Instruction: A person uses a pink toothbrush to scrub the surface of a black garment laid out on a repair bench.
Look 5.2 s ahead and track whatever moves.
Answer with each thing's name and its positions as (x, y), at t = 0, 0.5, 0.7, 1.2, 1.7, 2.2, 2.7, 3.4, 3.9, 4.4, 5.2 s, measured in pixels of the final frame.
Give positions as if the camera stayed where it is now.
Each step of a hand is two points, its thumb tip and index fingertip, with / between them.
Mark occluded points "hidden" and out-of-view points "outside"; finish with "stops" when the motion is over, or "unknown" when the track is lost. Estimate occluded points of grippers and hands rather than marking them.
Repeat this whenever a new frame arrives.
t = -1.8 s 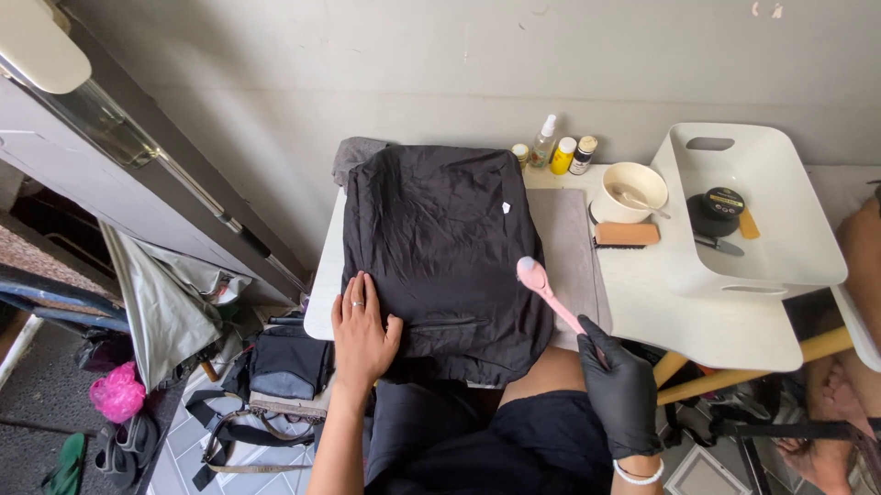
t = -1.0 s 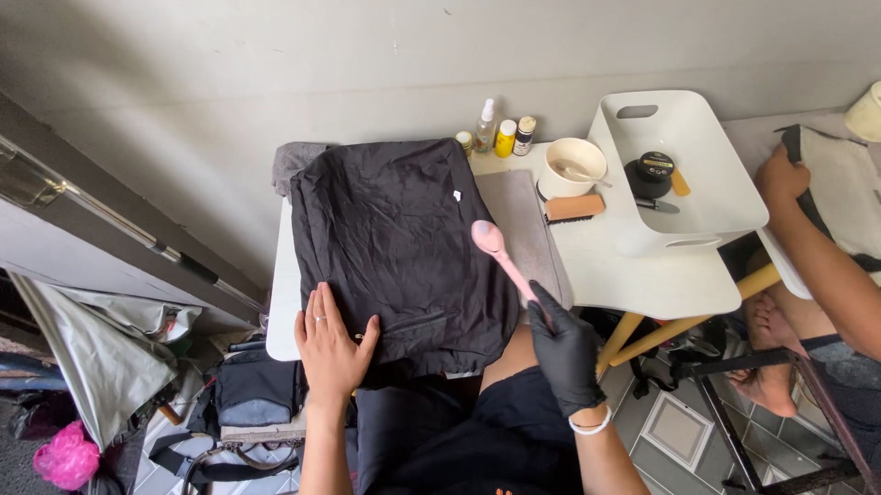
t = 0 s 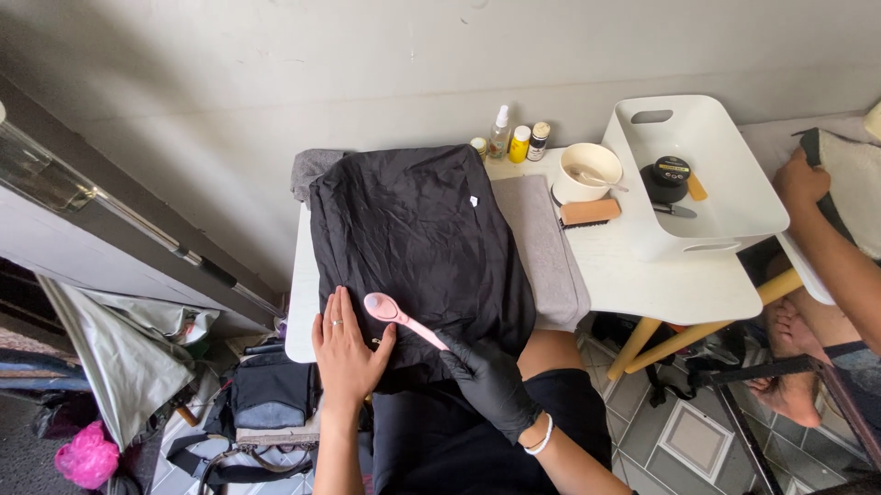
pink scrubbing brush: (407, 322) (487, 281) (429, 317) (483, 282) (485, 289) (440, 317) (451, 311) (510, 287) (475, 311) (432, 320) (442, 322)
right hand: (445, 355)/(439, 331) (509, 325)/(515, 298) (458, 357)/(455, 326) (504, 329)/(503, 328) (510, 324)/(513, 316) (471, 344)/(471, 330) (482, 346)/(482, 339) (539, 325)/(539, 325) (508, 340)/(509, 333) (467, 348)/(468, 333) (478, 351)/(484, 335)

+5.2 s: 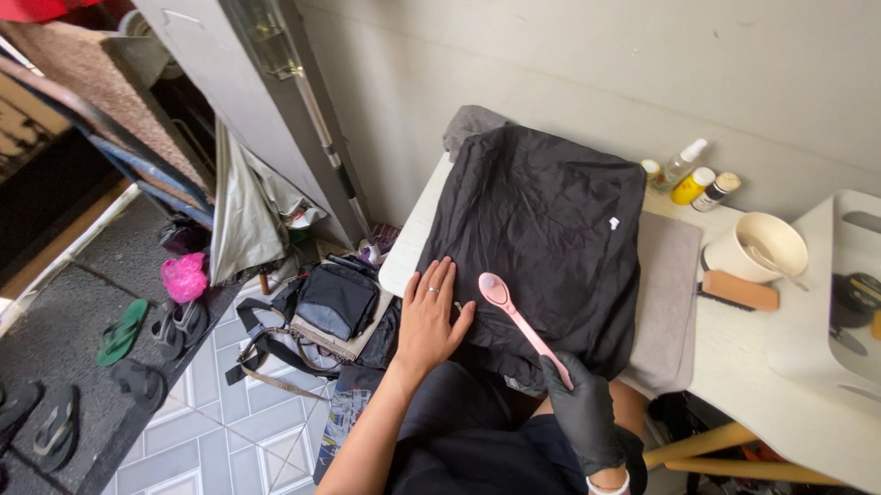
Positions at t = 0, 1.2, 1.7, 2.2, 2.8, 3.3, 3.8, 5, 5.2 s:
pink scrubbing brush: (520, 322) (539, 330) (544, 326) (551, 322) (571, 281) (550, 198) (556, 210) (524, 303) (556, 305)
left hand: (473, 304)/(454, 265) (471, 303)/(460, 269) (473, 304)/(450, 264) (474, 305)/(453, 267) (469, 305)/(458, 269) (469, 306)/(459, 269) (471, 305)/(460, 269) (467, 353)/(480, 310) (465, 353)/(480, 310)
right hand: (543, 366)/(555, 355) (581, 376)/(588, 365) (555, 373)/(567, 361) (555, 371)/(571, 362) (582, 328)/(595, 315) (555, 239)/(561, 234) (549, 245)/(560, 239) (569, 336)/(586, 327) (579, 347)/(597, 339)

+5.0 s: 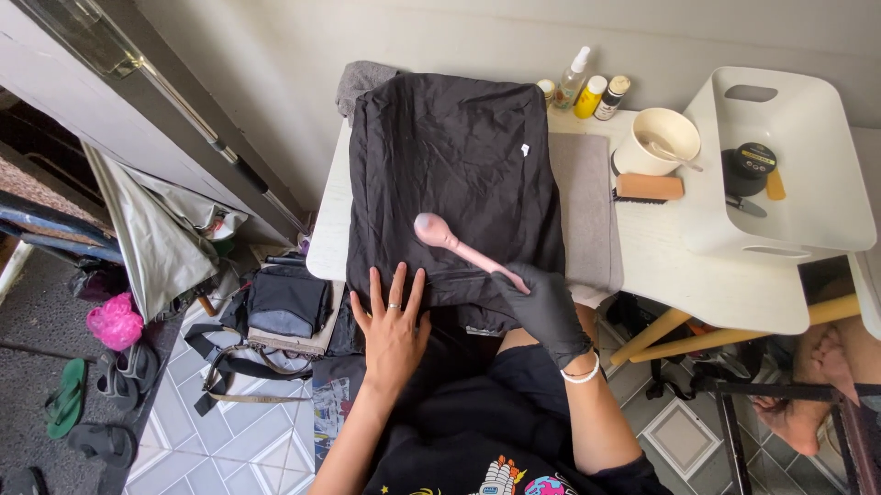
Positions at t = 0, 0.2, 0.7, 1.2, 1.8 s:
pink scrubbing brush: (468, 253) (499, 247) (553, 250) (507, 276) (496, 291)
right hand: (517, 272)/(530, 259) (528, 280)/(543, 268) (546, 292)/(563, 280) (543, 301)/(542, 291) (522, 319)/(524, 310)

